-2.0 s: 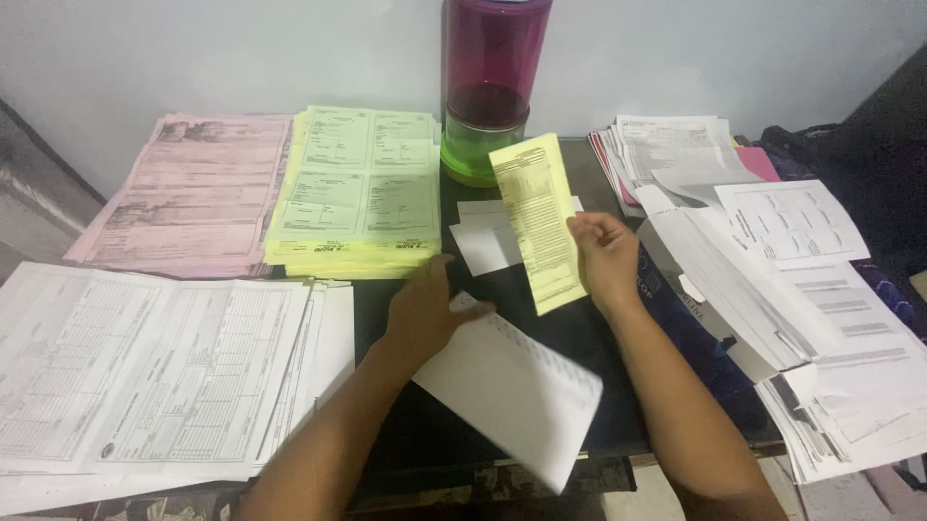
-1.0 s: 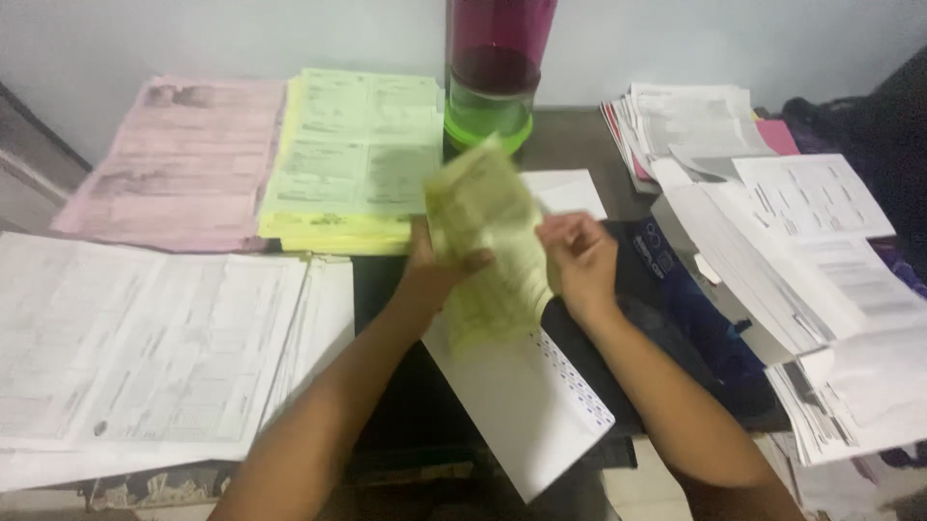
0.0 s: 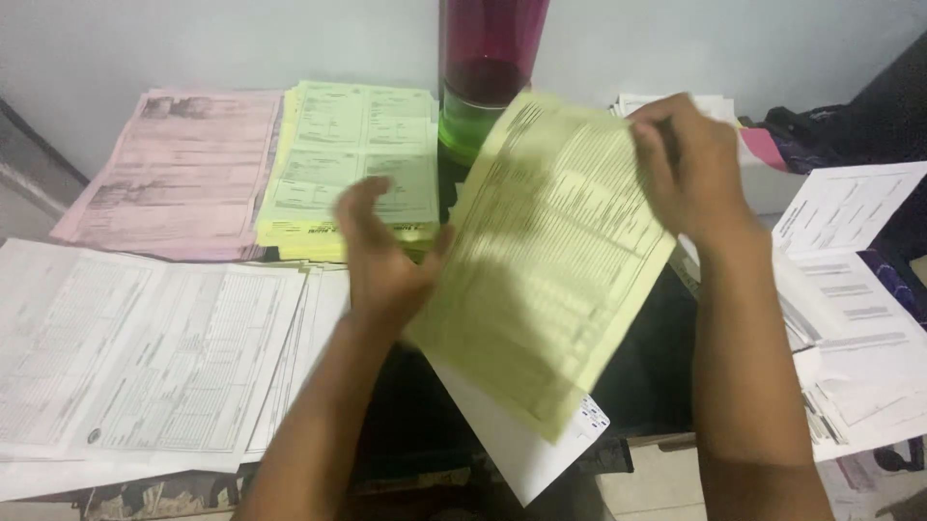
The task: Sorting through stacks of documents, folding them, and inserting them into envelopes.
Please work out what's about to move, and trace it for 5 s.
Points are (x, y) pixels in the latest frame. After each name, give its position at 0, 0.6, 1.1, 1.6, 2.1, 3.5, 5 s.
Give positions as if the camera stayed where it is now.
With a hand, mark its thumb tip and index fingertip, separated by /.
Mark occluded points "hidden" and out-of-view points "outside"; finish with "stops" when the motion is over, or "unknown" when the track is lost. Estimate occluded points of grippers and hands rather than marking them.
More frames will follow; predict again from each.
yellow printed form: (547, 260) (367, 114) (362, 151) (352, 164) stops
white envelope: (514, 439) (498, 401) (496, 373) (525, 402) (498, 398) (696, 416) (764, 229)
left hand: (447, 229)/(392, 188) (304, 80)/(328, 72) (317, 114)/(283, 100) (451, 203)/(407, 157) (525, 512)/(506, 384) (718, 385)/(697, 293) (760, 357)/(756, 290)
right hand: (642, 123)/(640, 128) (463, 312)/(458, 293) (434, 338)/(438, 314) (479, 331)/(530, 320) (499, 271)/(519, 273) (664, 401)/(655, 417) (797, 284)/(803, 273)

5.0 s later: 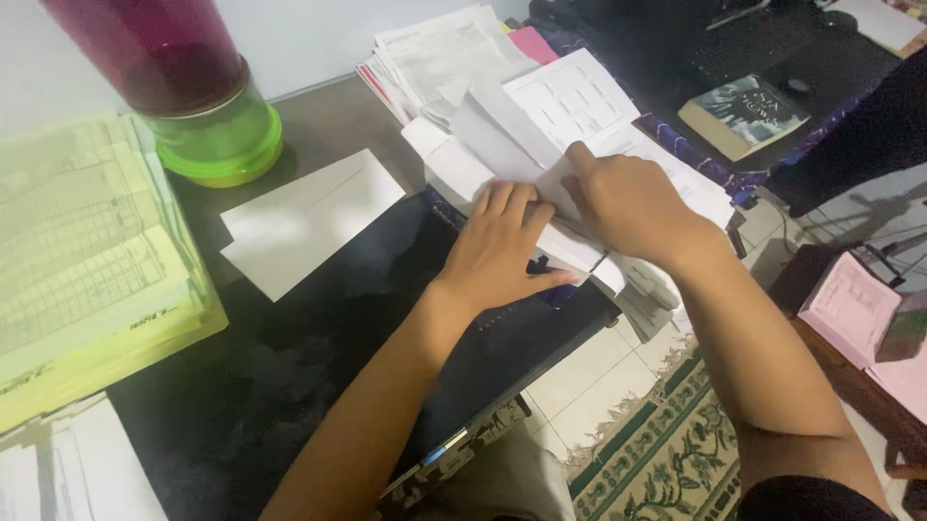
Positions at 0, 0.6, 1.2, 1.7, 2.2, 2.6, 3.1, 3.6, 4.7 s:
white envelope: (524, 156) (522, 159) (525, 158) (535, 167) (514, 167) (515, 166) (518, 168) (496, 176) hidden
left hand: (574, 276)/(550, 212) (531, 256)/(497, 174) (531, 254)/(499, 168) (531, 256)/(495, 177) (530, 255)/(498, 176) (532, 254)/(502, 184) (535, 253)/(507, 173) (465, 198)/(415, 131) (321, 217)/(298, 188)
right hand: (580, 192)/(582, 177) (550, 166)/(555, 153) (558, 206)/(572, 176) (583, 203)/(596, 205) (552, 195)/(559, 176) (548, 196)/(552, 190) (546, 198)/(547, 194) (513, 222)/(535, 177) (326, 300)/(332, 268)

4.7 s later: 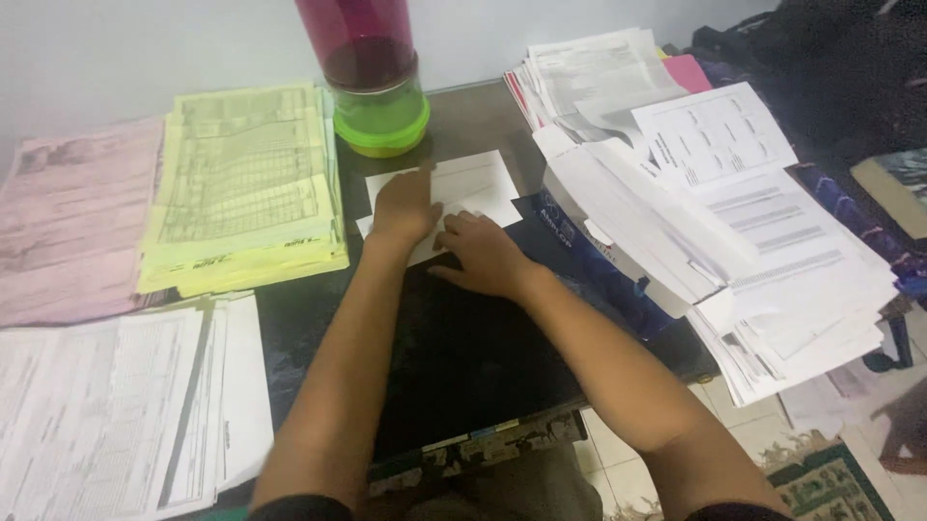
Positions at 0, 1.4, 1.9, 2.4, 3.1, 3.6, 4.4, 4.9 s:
white envelope: (446, 205) (347, 352) (345, 345) (369, 347) (378, 424) (331, 459) stops
green printed form: hidden hidden hidden (412, 267) (466, 177) (424, 226) (428, 259) (404, 286)
left hand: (442, 201)/(430, 173) (377, 264)/(389, 262) (336, 301)/(335, 234) (359, 321)/(310, 235) (372, 381)/(342, 297) (373, 216)/(391, 209) (352, 355)/(328, 359) (323, 489)/outside
right hand: (428, 272)/(439, 247) (394, 314)/(412, 315) (411, 295)/(423, 307) (426, 298)/(421, 285) (476, 169)/(472, 171) (428, 212)/(429, 204) (476, 157)/(476, 150) (371, 137)/(370, 140)

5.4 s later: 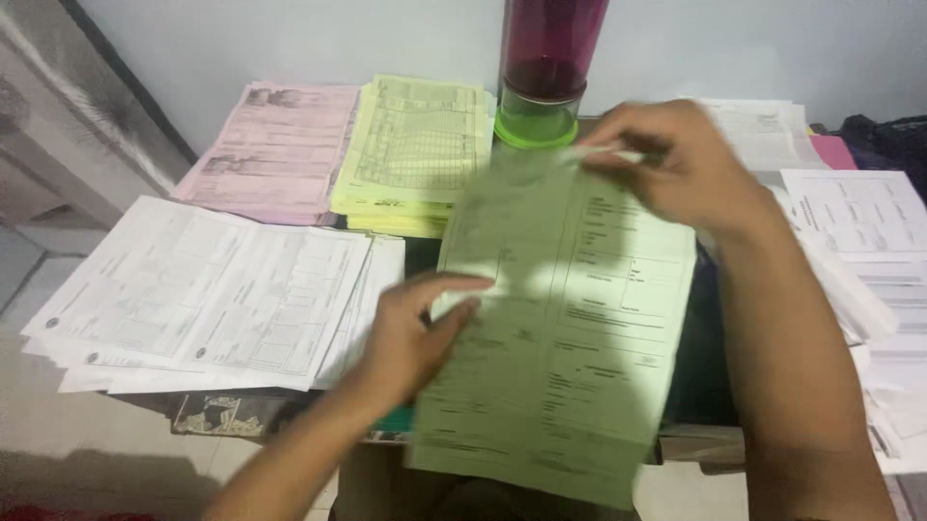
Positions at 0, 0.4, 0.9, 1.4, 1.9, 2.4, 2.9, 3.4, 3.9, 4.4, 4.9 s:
white envelope: (605, 305) (605, 305) (551, 250) (541, 259) (566, 308) (767, 346) outside (833, 188) (819, 195) (804, 200) (809, 223)
green printed form: (553, 321) (421, 128) (426, 146) stops
left hand: (478, 305)/(488, 278) (372, 114)/(384, 91) (385, 111)/(389, 104) (497, 185)/(476, 131) (493, 293)/(507, 284) (682, 279)/(695, 269) (792, 281)/(797, 262) (780, 280)/(779, 265) (771, 281)/(774, 253) (768, 283)/(761, 262) (768, 279)/(774, 252)
right hand: (589, 165)/(579, 156) (597, 205)/(593, 212) (551, 250)/(554, 242) (558, 267)/(560, 264) (571, 315)/(565, 302) (743, 405)/(735, 400) outside (873, 263)/(893, 262) (820, 266)/(844, 275) (790, 280)/(794, 277) (820, 309)/(835, 305)

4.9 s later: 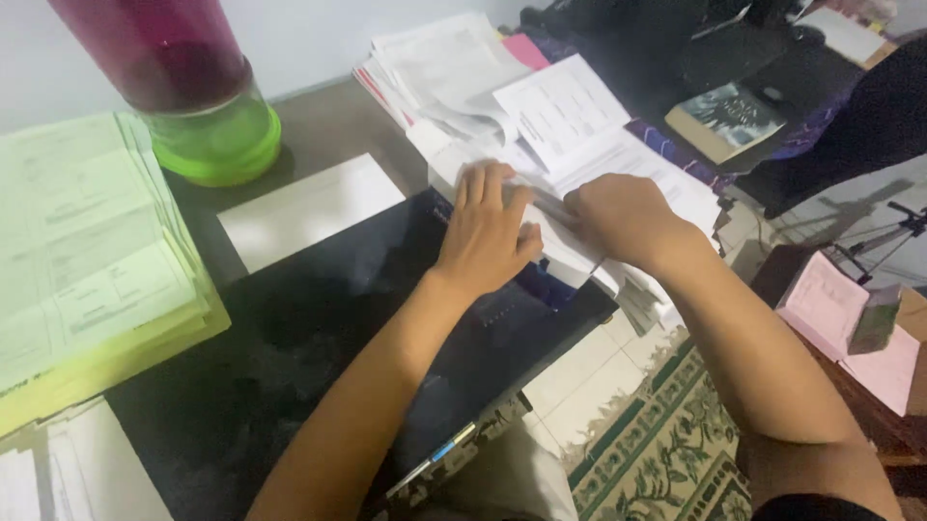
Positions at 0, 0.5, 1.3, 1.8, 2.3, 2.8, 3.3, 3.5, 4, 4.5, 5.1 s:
white envelope: (539, 188) (549, 223) hidden hidden hidden hidden hidden hidden hidden hidden hidden
white envelope: (310, 211) (310, 211) (325, 203) (325, 206) (326, 269) (289, 358) (284, 435) (306, 447) (356, 438) stops
white printed form: hidden hidden hidden hidden hidden hidden (266, 446) (266, 439) (259, 255) (268, 263) (271, 283)
left hand: (532, 233)/(525, 206) (536, 233)/(526, 194) (329, 204)/(297, 171) (307, 183)/(297, 177) (323, 180)/(324, 188) (255, 282)/(252, 292) (239, 502)/(152, 477) (248, 493)/(187, 456) (220, 391)/(121, 385) (196, 238)/(212, 242) (195, 261)/(240, 239)
right hand: (579, 231)/(586, 221) (587, 249)/(581, 225) (378, 329)/(375, 310) (352, 232)/(363, 189) (332, 269)/(323, 225) (329, 367)/(349, 348) (314, 419)/(314, 417) (316, 407)/(312, 405) (311, 245)/(308, 236) (299, 278)/(316, 248) (299, 293)/(306, 298)

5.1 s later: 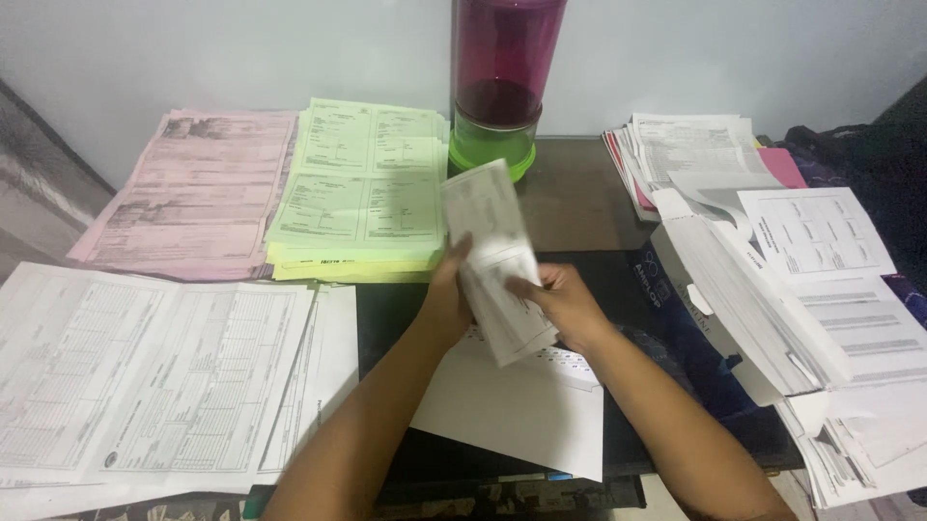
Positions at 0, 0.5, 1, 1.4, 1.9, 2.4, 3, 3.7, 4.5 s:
white envelope: (510, 405) (510, 405) (510, 405) (510, 405) (510, 405) (510, 405) (510, 405) (550, 404) outside
white printed form: (497, 262) (517, 215) (498, 270) (526, 393) (499, 303) (544, 237) (210, 266) (95, 406) (270, 397)
left hand: (474, 223)/(491, 222) (476, 240)/(451, 215) (356, 355)/(316, 343) (472, 371)/(432, 280) (453, 226)/(434, 213) (475, 249)/(455, 208) (117, 317)/(58, 289) (89, 443)/outside (747, 379)/(747, 300)
right hand: (508, 279)/(510, 286) (615, 217)/(605, 223) (645, 209)/(641, 218) (571, 263)/(565, 263) (554, 237)/(550, 230) (615, 209)/(610, 210) (513, 302)/(536, 307) (573, 378)/(586, 383) outside

